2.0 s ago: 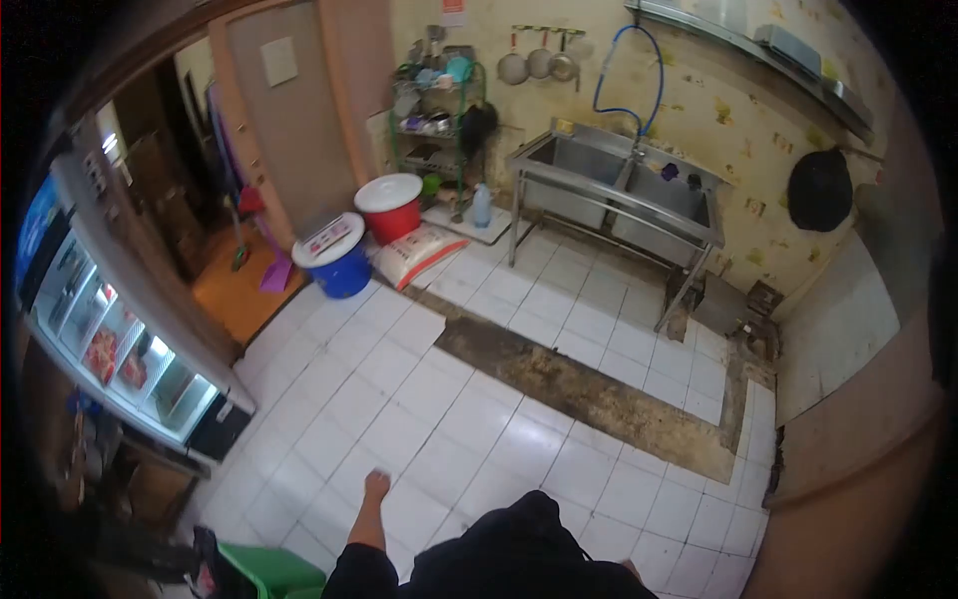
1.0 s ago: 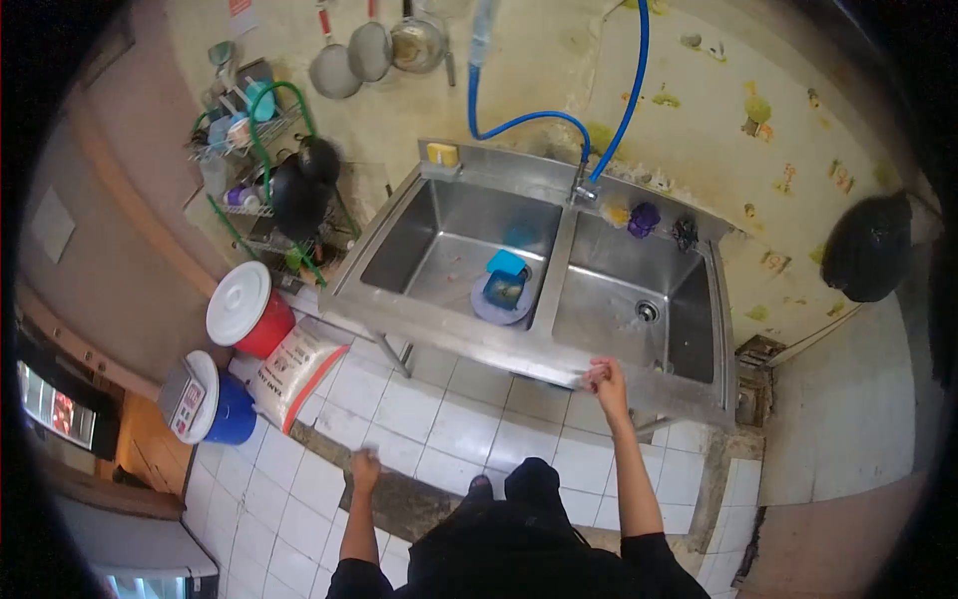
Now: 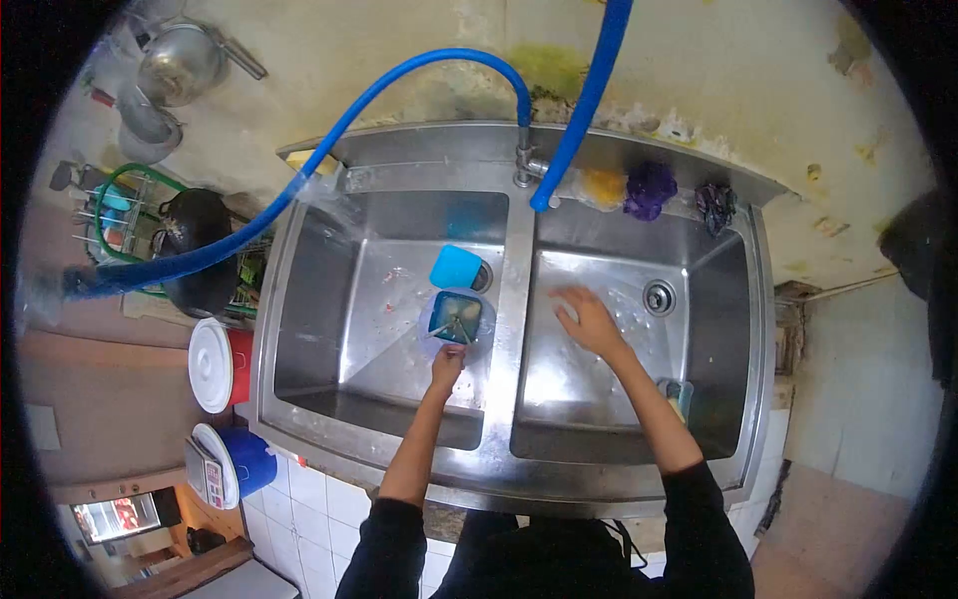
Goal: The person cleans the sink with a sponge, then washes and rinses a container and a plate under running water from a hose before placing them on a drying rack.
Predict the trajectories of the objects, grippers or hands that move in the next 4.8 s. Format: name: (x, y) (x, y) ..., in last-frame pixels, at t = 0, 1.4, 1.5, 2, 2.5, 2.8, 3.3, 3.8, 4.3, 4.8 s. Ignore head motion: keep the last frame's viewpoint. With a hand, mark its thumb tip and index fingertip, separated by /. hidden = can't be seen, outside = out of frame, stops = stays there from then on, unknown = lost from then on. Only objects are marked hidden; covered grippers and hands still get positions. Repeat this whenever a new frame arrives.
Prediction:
blue square plastic lid: (455, 268) hidden hidden hidden (431, 285) (421, 341) (436, 363) (483, 352) (578, 247) (566, 325)
yellow dish sponge: (672, 404) (681, 421) (674, 418) (684, 417) (652, 401) (608, 376) (617, 373) (612, 374) (616, 375) (631, 382)
small translucent soap tub: (675, 398) (688, 401) (683, 401) (687, 408) (661, 399) (612, 369) (618, 375) stops
left hand: (460, 348)/(464, 349) (471, 324)/(472, 308) (469, 319)/(470, 304) (459, 311)/(459, 296) (431, 298)/(425, 279) (421, 354)/(394, 337) (434, 396)/(419, 381) (488, 380)/(482, 361) (587, 258)/(579, 247) (566, 347)/(574, 331)
right hand: (561, 310)/(556, 293) (663, 418)/(667, 416) (656, 416)/(659, 412) (678, 419)/(678, 413) (639, 413)/(640, 412) (602, 374)/(603, 365) (604, 362)/(612, 351) (604, 390)/(609, 367) (601, 371)/(600, 361) (582, 355)/(578, 327)

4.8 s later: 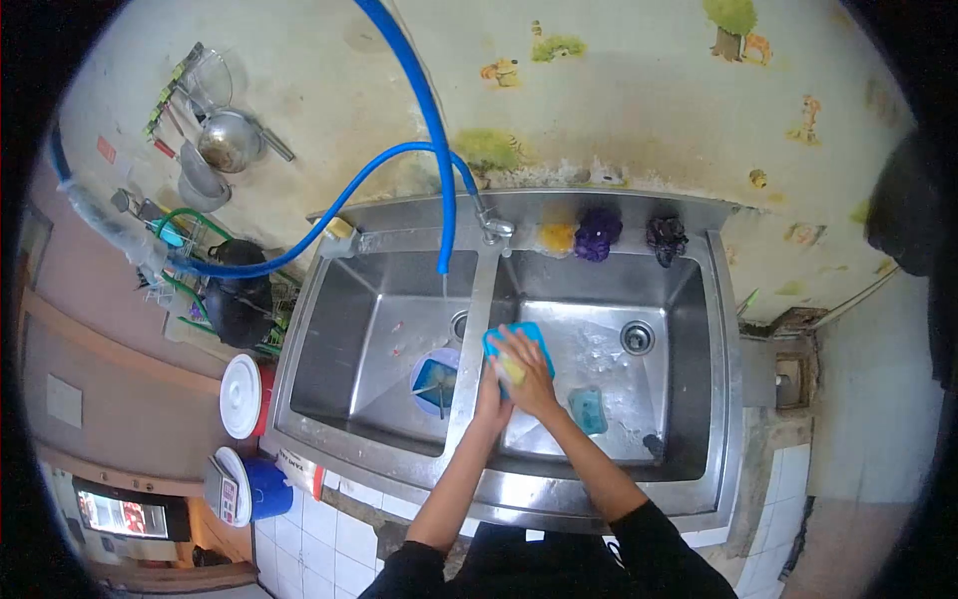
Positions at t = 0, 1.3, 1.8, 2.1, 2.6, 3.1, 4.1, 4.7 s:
blue square plastic lid: (519, 353) (533, 388) (528, 389) (526, 381) (537, 393) (545, 413) stops
metal spoon and fork: (436, 389) (436, 389) (436, 389) (436, 389) (436, 389) (437, 390) (450, 318) (465, 344)
yellow dish sponge: (512, 367) (537, 355) (529, 355) (509, 374) (558, 354) (573, 385) (595, 419) (479, 306)
left hand: (495, 359)/(509, 350) (499, 373)/(503, 369) (511, 350)/(541, 342) (490, 353)/(530, 344) (519, 377)/(520, 391) (443, 393)/(435, 386) (451, 323)/(457, 327) (476, 338)/(484, 337)
right hand: (504, 363)/(497, 340) (532, 356)/(543, 354) (520, 357)/(522, 340) (500, 389)/(499, 382) (548, 351)/(550, 350) (561, 389)/(578, 372) (585, 423)/(599, 405) (474, 312)/(486, 291)

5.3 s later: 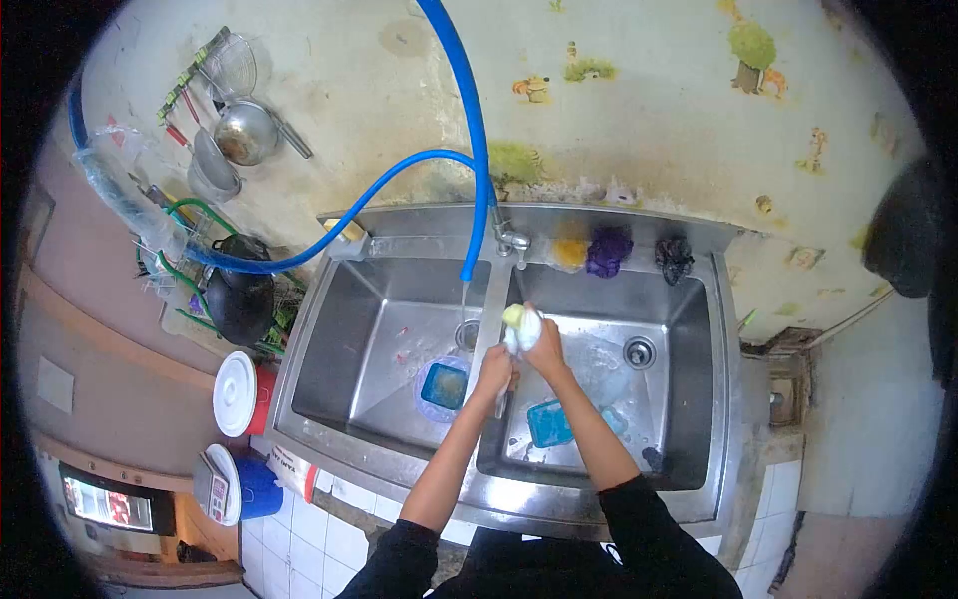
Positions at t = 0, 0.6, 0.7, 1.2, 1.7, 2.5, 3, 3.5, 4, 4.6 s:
blue square plastic container: (445, 385) (445, 385) (445, 385) (445, 385) (445, 385) (442, 375) (433, 338) (397, 371) (395, 417) (395, 417)
lavender round plate: (445, 389) (445, 389) (445, 389) (445, 389) (445, 389) (445, 389) (445, 389) (445, 389) (443, 386) (439, 369)
metal spoon and fork: (506, 356) (528, 358) (532, 362) (553, 377) (563, 371) stops
yellow dish sponge: (519, 322) (560, 319) (553, 333) (567, 382) (585, 391) (585, 417) (585, 417) (585, 417) (585, 417) (597, 441)
blue water hose: (481, 162) (481, 162) (481, 162) (481, 162) (481, 162) (481, 162) (434, 194) (442, 195) (455, 223) (483, 106)
left hand: (513, 357)/(517, 358) (533, 376)/(533, 393) (531, 376)/(538, 391) (562, 374)/(574, 375) (436, 389)/(436, 392) (432, 368)/(418, 359) (425, 333)/(414, 311) (390, 371)/(395, 376) (432, 401)/(439, 406) (424, 384)/(429, 389)
right hand: (517, 323)/(523, 314) (542, 326)/(539, 313) (544, 335)/(539, 320) (560, 389)/(565, 387) (582, 398)/(593, 393) (542, 362)/(553, 358) (415, 280)/(415, 287) (415, 280)/(420, 292) (432, 300)/(438, 311) (597, 432)/(600, 431)

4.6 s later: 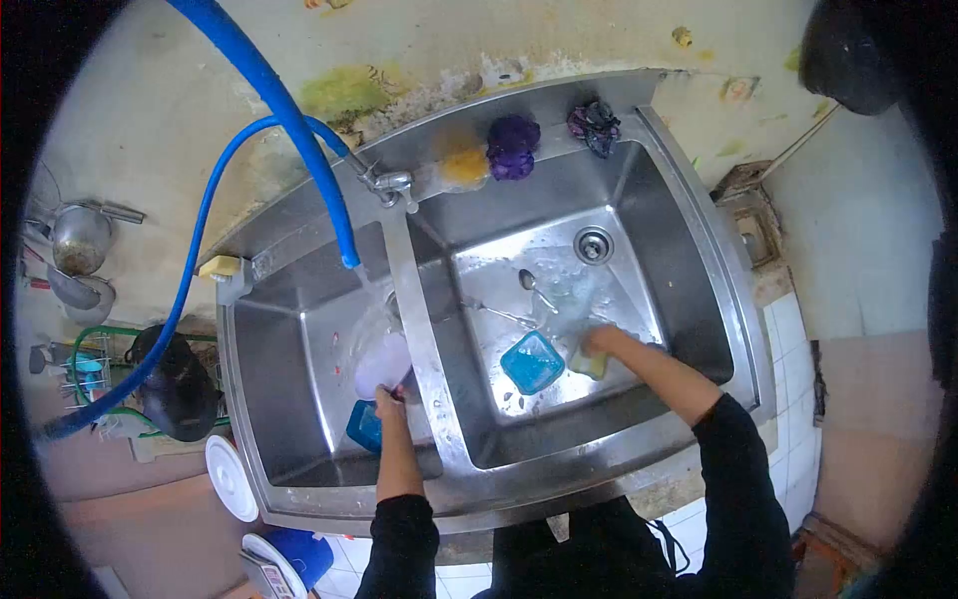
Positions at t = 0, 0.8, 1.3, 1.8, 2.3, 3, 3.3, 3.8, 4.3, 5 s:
lavender round plate: (383, 365) (309, 386) (334, 408) (319, 436) (339, 418) (317, 425) (312, 419) (322, 415) (343, 406) (368, 387)
yellow dish sponge: (590, 359) (589, 355) (345, 454) (339, 404) (296, 405) (323, 397) (332, 444) (286, 428) (298, 466) (296, 432)
left hand: (380, 384)/(388, 385) (292, 412)/(285, 405) (312, 461)/(321, 439) (286, 469)/(299, 447) (291, 455)/(303, 434) (265, 451)/(276, 432) (264, 452)/(275, 433) (264, 451)/(270, 432) (283, 445)/(306, 436) (291, 436)/(302, 418)
right hand: (585, 351)/(588, 348) (572, 362)/(579, 344) (353, 452)/(357, 430) (355, 406)/(340, 384) (321, 415)/(316, 402) (328, 401)/(336, 384) (334, 445)/(341, 434) (303, 431)/(290, 415) (314, 465)/(301, 452) (307, 427)/(302, 412)

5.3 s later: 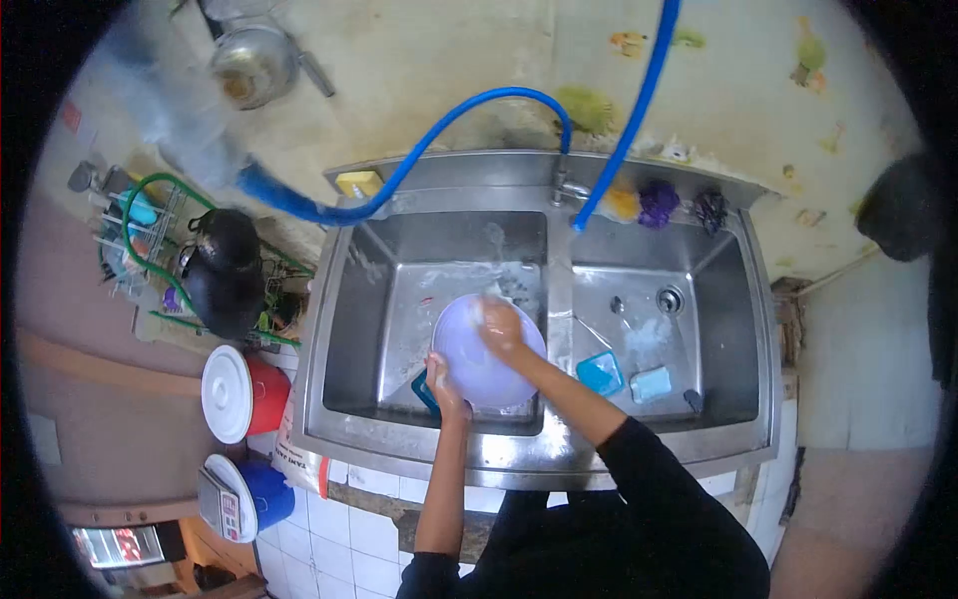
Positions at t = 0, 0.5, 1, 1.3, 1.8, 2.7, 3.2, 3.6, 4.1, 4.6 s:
blue square plastic container: (425, 391) (425, 391) (425, 391) (425, 391) (425, 391) (425, 391) (425, 391) (432, 390) (452, 340) (495, 330)
lavender round plate: (488, 350) (557, 332) (594, 333) (606, 305) (624, 337) (596, 327) (614, 323) stops
yellow dish sponge: (482, 313) (618, 306) (770, 250) (796, 253) (757, 259) (702, 358) (678, 357) (656, 369) (701, 323) (555, 309)
left hand: (429, 356)/(444, 352) (525, 329)/(528, 321) (588, 297)/(583, 293) (634, 276)/(637, 280) (655, 336)/(647, 322) (623, 343)/(626, 328) (502, 341)/(504, 338) (443, 381)/(452, 386) (463, 346)/(477, 341) (505, 344)/(518, 337)
right hand: (452, 338)/(452, 330) (537, 339)/(543, 311) (653, 291)/(654, 276) (659, 325)/(660, 295) (647, 285)/(641, 271) (646, 399)/(649, 386) (647, 387)/(653, 386) (636, 402)/(637, 397) (649, 370)/(643, 360) (498, 333)/(491, 308)

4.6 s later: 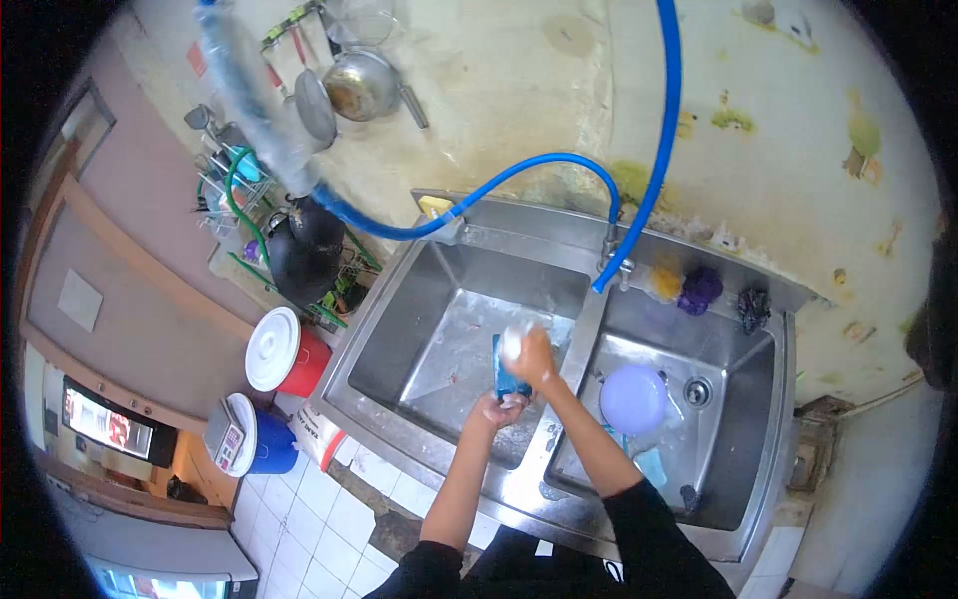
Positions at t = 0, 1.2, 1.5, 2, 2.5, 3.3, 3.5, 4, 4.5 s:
blue square plastic container: (510, 367) (475, 363) (476, 363) (478, 360) (500, 368) (504, 369) (528, 381) (617, 420) (685, 416)
yellow dish sponge: (513, 341) (463, 318) (414, 355) (470, 332) (497, 398) (679, 414) (682, 424) (682, 424) (705, 399)
small translucent soap tub: (650, 469) (650, 469) (650, 469) (650, 469) (650, 469) (650, 469) (652, 473) (683, 439) (715, 400)
left hand: (509, 379)/(522, 376) (432, 358)/(452, 355) (446, 355)/(463, 341) (457, 358)/(473, 349) (460, 367)/(488, 374) (492, 380)/(492, 377) (517, 393)/(516, 390) (602, 423)/(593, 408) (667, 412)/(658, 395)
right hand: (501, 365)/(503, 343) (490, 313)/(506, 310) (460, 344)/(464, 328) (498, 318)/(504, 316) (481, 404)/(481, 391) (653, 462)/(669, 440) (663, 474)/(669, 459) (708, 457)/(713, 446) (730, 425)/(727, 391)

